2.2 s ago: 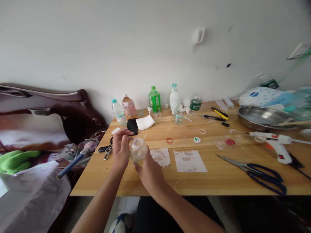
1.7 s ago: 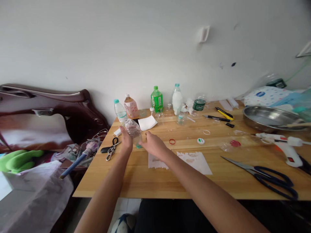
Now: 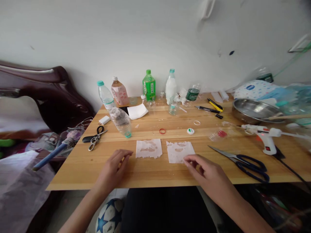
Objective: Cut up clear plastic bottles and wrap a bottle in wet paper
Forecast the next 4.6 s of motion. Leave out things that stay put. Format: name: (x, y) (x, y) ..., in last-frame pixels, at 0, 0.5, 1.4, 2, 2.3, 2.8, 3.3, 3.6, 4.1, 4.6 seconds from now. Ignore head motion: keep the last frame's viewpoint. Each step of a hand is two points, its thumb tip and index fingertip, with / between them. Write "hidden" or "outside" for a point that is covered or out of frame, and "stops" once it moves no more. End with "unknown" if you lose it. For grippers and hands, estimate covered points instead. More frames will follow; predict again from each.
left hand: (129, 157)/(133, 156) (144, 145)/(149, 142) (147, 153)/(154, 142) (146, 150)/(152, 140) (145, 150)/(151, 144) (145, 151)/(150, 145) stops
right hand: (187, 162)/(185, 162) (158, 151)/(155, 148) (159, 142)/(154, 147) (158, 143)/(154, 145) (157, 146)/(151, 144) (157, 145)/(152, 145) (158, 145)/(153, 144) (159, 146)/(153, 143) (159, 145)/(153, 144) (161, 144)/(155, 142)

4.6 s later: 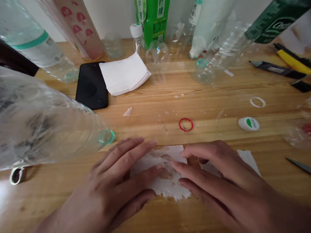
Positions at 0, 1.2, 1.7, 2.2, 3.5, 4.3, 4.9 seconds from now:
left hand: (145, 189)/(160, 168) (141, 199)/(158, 163) (149, 206)/(160, 172) (143, 208)/(156, 169) (139, 180)/(160, 170) (140, 175)/(156, 164) (138, 171)/(150, 162)
right hand: (194, 180)/(174, 168) (201, 184)/(178, 175) (202, 182)/(179, 171) (203, 183)/(180, 176) (197, 182)/(175, 178) (197, 185)/(165, 174) (206, 177)/(191, 162)

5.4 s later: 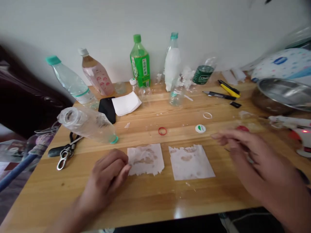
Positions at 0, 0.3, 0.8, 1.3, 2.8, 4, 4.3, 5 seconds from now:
left hand: (130, 165)/(128, 175) (174, 171)/(179, 164) (187, 168)/(189, 154) (173, 142)/(176, 138) (181, 163)/(189, 152) (180, 164)/(189, 153) (182, 161)/(190, 153) (181, 158)/(193, 148)
right hand: (232, 149)/(222, 137) (210, 165)/(202, 162) (207, 166)/(194, 162) (205, 145)/(203, 145) (198, 157)/(199, 159) (200, 161)/(197, 161) (199, 160)/(195, 157) (207, 159)/(196, 152)

